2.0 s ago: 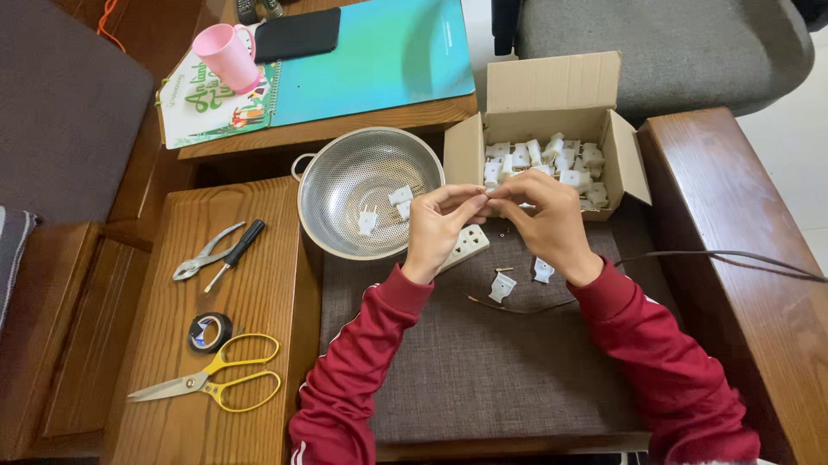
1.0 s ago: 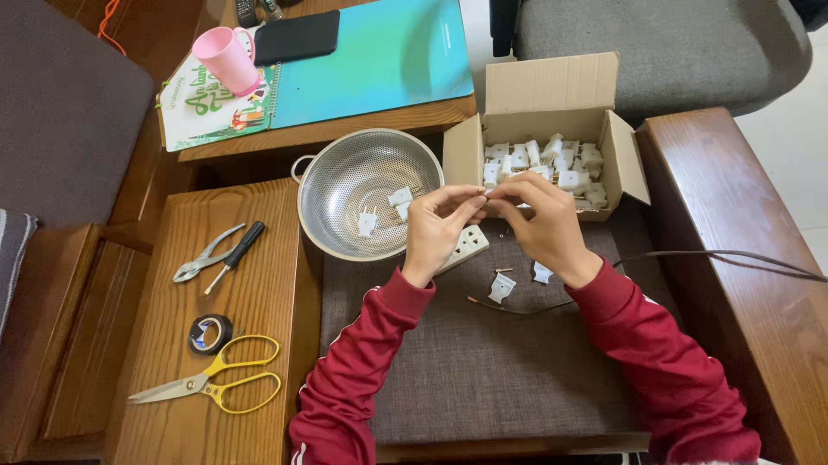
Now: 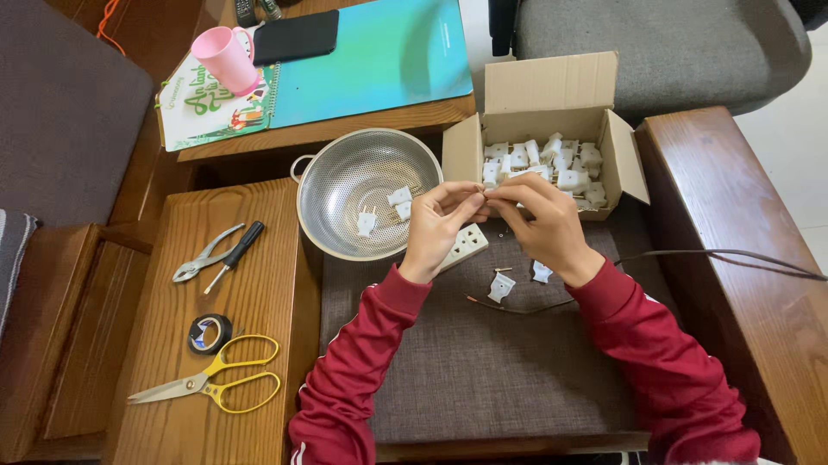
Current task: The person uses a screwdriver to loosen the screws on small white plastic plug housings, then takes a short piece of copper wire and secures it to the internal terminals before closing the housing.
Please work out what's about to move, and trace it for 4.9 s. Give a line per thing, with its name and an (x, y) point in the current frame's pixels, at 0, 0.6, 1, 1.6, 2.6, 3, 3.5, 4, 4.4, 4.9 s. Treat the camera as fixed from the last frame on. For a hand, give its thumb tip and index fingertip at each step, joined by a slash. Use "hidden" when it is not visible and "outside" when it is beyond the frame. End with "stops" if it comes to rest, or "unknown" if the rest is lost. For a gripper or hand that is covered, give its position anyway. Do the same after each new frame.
small brass plug pin with terminal screw: (484, 191) (484, 192) (486, 193) (483, 190) (448, 171) (437, 169) (432, 166) (420, 165) (423, 163) (431, 168)
left hand: (483, 197)/(481, 185) (483, 198)/(483, 185) (485, 198)/(485, 185) (487, 199)/(487, 180) (448, 184)/(453, 165) (436, 184)/(437, 155) (425, 176)/(431, 153) (419, 175)/(420, 154) (427, 176)/(423, 152) (437, 181)/(432, 155)
right hand: (492, 196)/(490, 195) (493, 198)/(492, 199) (493, 199)/(492, 198) (491, 197)/(489, 197) (493, 269)/(487, 246) outside outside outside (487, 294)/(492, 292) (470, 290)/(471, 291)

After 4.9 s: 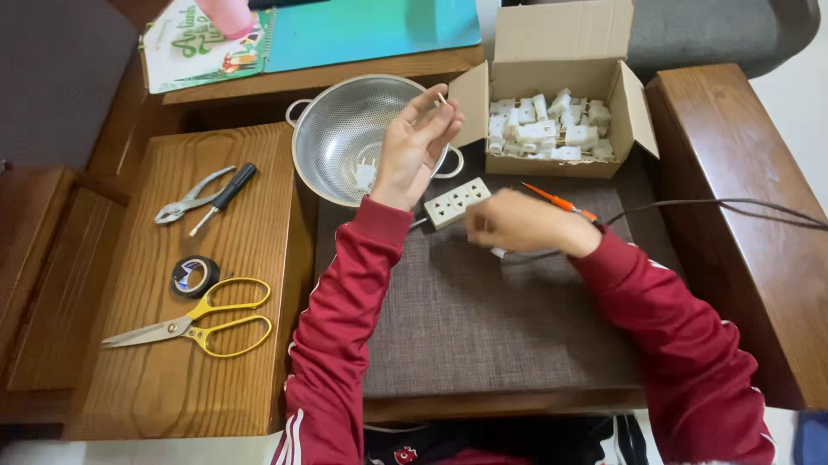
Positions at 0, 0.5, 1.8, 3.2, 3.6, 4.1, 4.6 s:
small brass plug pin with terminal screw: (442, 99) (467, 113) (482, 121) (488, 133) (493, 132) (491, 132) (487, 140)
left hand: (449, 112)/(444, 88) (467, 119)/(470, 101) (482, 129)/(481, 113) (491, 139)/(495, 133) (488, 134)/(492, 129) (487, 136)/(490, 130) (491, 147)/(493, 138)
right hand: (476, 237)/(477, 239) (489, 125)/(495, 120) (487, 121)/(488, 105) (500, 134)/(495, 126) (505, 132)/(503, 136) (508, 132)/(503, 128) (499, 143)/(494, 131)

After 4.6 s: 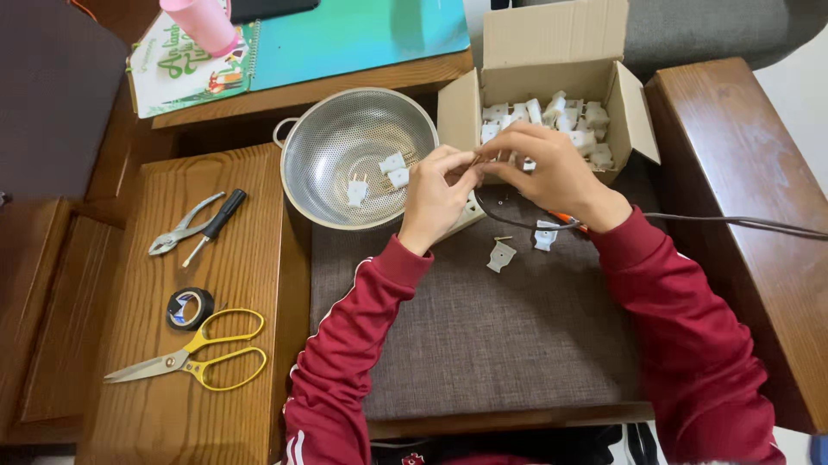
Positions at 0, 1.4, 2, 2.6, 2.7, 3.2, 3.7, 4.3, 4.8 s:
small brass plug pin with terminal screw: (476, 159) (484, 166) (474, 151) (462, 154) (460, 154) (454, 144) stops
dark brown electrical cord with stripped copper ends: (662, 216) (667, 221) (650, 198) (651, 201) (650, 201) (640, 178) stops
left hand: (481, 166)/(482, 157) (488, 174)/(491, 161) (482, 156)/(477, 145) (479, 154)/(476, 148) (478, 153)/(474, 147) (465, 146)/(453, 125) (460, 144)/(454, 132) stops
right hand: (487, 165)/(481, 153) (497, 162)/(495, 159) (485, 152)/(483, 149) (497, 136)/(492, 137) (493, 132)/(491, 133) (486, 150)/(486, 146) (486, 154)/(482, 144) (487, 151)/(485, 143) (492, 146)/(490, 139)

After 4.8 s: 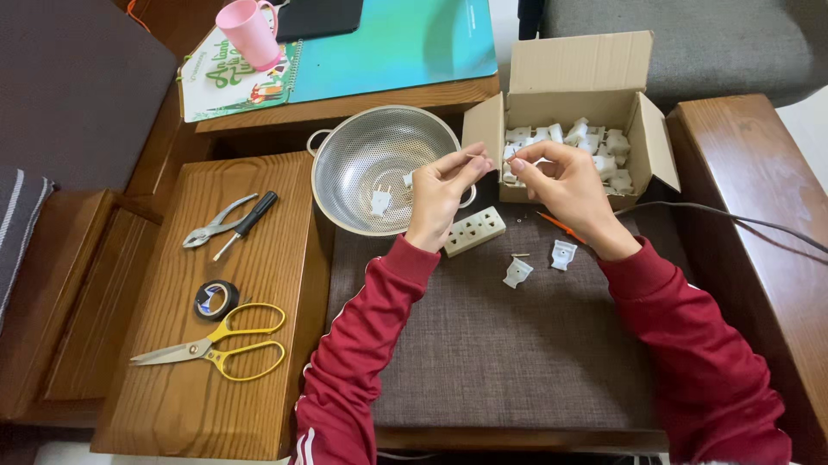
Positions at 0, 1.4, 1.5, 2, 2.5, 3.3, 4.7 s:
small brass plug pin with terminal screw: (484, 156) (489, 162) (490, 161) (490, 162) (486, 156) (501, 162) (484, 153)
left hand: (484, 159)/(479, 143) (494, 162)/(495, 147) (493, 162)/(494, 147) (497, 167)/(495, 148) (489, 161)/(487, 141) (499, 168)/(496, 157) (487, 158)/(488, 146)
right hand: (516, 163)/(514, 157) (507, 173)/(503, 167) (507, 173)/(503, 168) (506, 175)/(502, 169) (524, 156)/(512, 150) (508, 173)/(508, 167) (515, 165)/(512, 155)

